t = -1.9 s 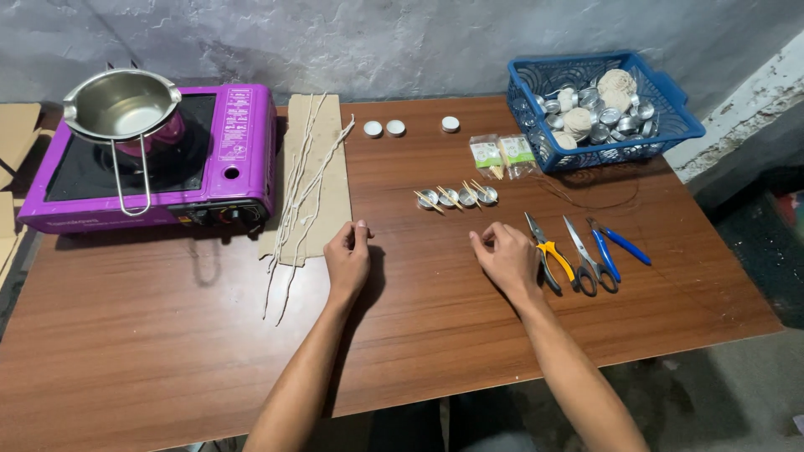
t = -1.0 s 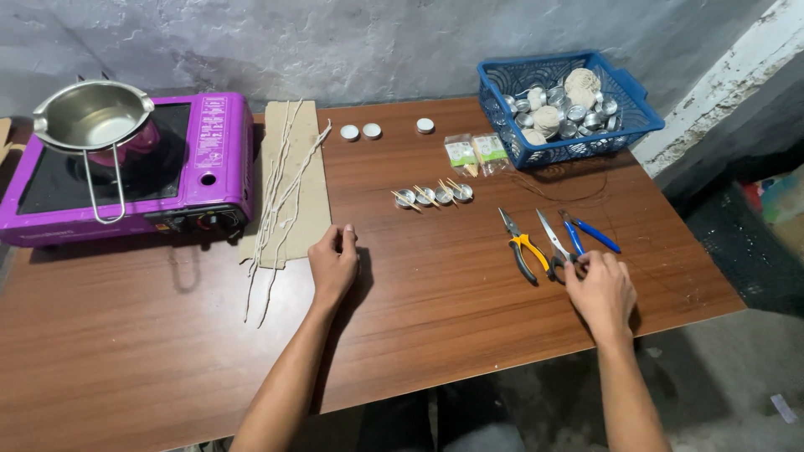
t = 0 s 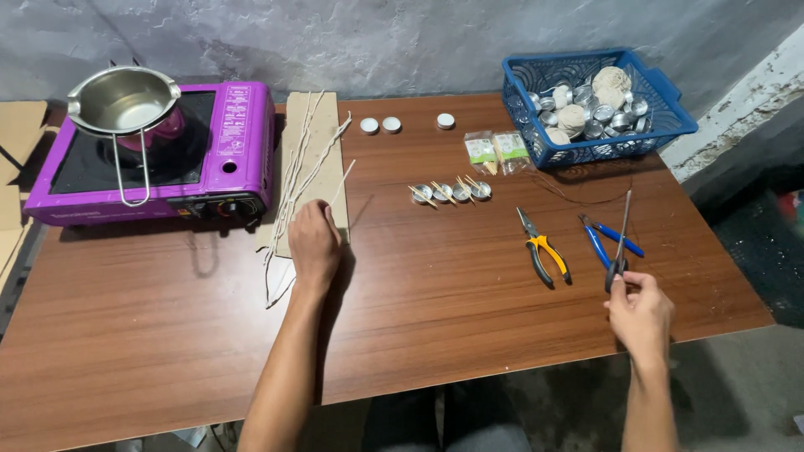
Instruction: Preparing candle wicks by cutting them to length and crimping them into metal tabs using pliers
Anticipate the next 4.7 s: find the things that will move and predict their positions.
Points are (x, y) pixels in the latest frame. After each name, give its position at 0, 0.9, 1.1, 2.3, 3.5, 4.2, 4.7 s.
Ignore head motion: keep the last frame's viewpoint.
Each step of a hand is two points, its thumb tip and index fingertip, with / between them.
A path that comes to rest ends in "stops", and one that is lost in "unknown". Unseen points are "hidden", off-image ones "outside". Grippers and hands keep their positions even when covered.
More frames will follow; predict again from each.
black-handled scissors: (621, 249) (456, 254) (461, 250) (455, 253) (451, 252) (454, 254) (458, 257)
long white wick string: (312, 235) (367, 258) (367, 256) (379, 260) stops
left hand: (326, 210)/(326, 213) (401, 252)/(399, 249) (399, 249)/(400, 247) (409, 256)/(411, 253) (416, 269)/(411, 264) stops
right hand: (618, 280)/(620, 279) (446, 277)/(452, 295) (453, 274)/(456, 292) (444, 281)/(449, 295) (447, 278)/(452, 301) stops

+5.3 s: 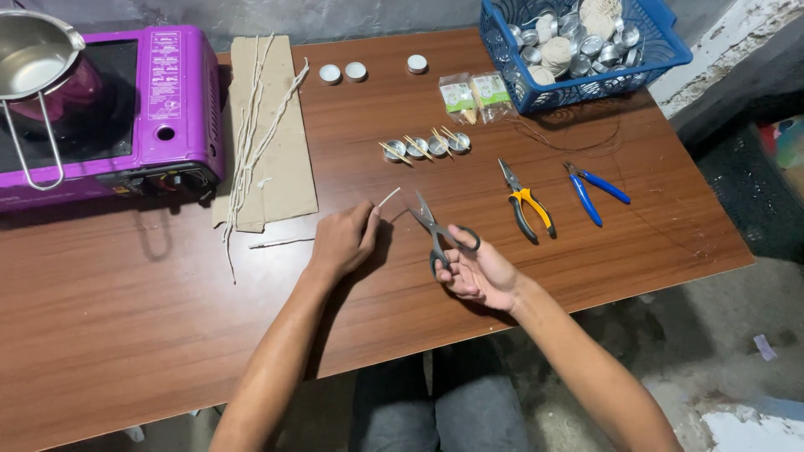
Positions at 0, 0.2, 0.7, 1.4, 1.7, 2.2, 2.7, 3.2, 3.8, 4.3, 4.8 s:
black-handled scissors: (437, 231) (447, 225) (449, 217) (438, 214) (446, 203) (548, 174) (554, 183) (535, 184) (543, 187) stops
long white wick string: (333, 231) (315, 227) (281, 210) (257, 218) stops
short white wick piece: (420, 197) (432, 191) (435, 187) (433, 182) (443, 227) stops
wooden toothpicks: hidden hidden hidden hidden hidden hidden hidden hidden (470, 118) (472, 123) (481, 133)
left hand: (378, 215)/(369, 220) (352, 207)/(352, 203) (320, 193)/(322, 185) (295, 189)/(293, 175) (296, 188)/(294, 178) (291, 185)/(289, 177) (297, 184)/(295, 173) (308, 195)/(307, 179) (308, 197)/(308, 180) stops
right hand: (450, 226)/(435, 268) (472, 219)/(450, 259) (464, 219)/(447, 259) (460, 213)/(440, 259) (462, 208)/(444, 248) (558, 211)/(582, 199) (561, 207)/(585, 199) (545, 210)/(570, 199) (493, 150)/(480, 134) (487, 146)/(482, 131) (486, 143)/(491, 137)

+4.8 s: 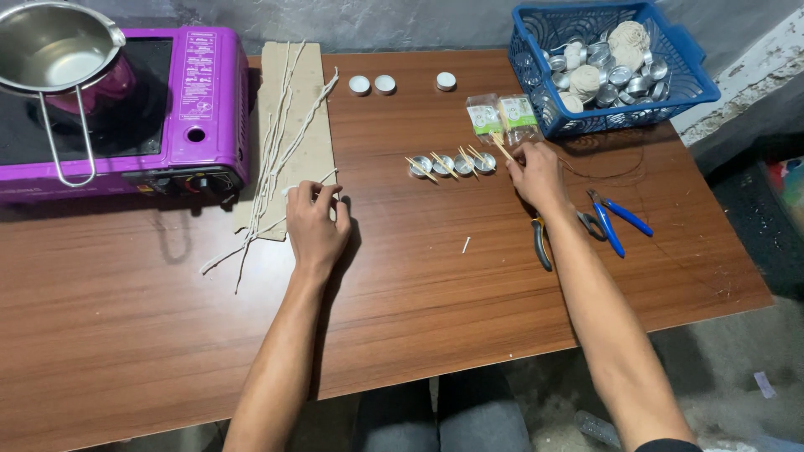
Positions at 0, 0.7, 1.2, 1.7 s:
wooden toothpicks: (506, 152) (511, 165) (517, 152) (436, 219)
left hand: (335, 204)/(338, 193) (335, 202)/(338, 192) (339, 204)/(342, 190) (424, 231)/(425, 213)
right hand: (511, 162)/(516, 156) (516, 169)/(517, 166) (521, 162)/(529, 159) (444, 216)/(444, 216)

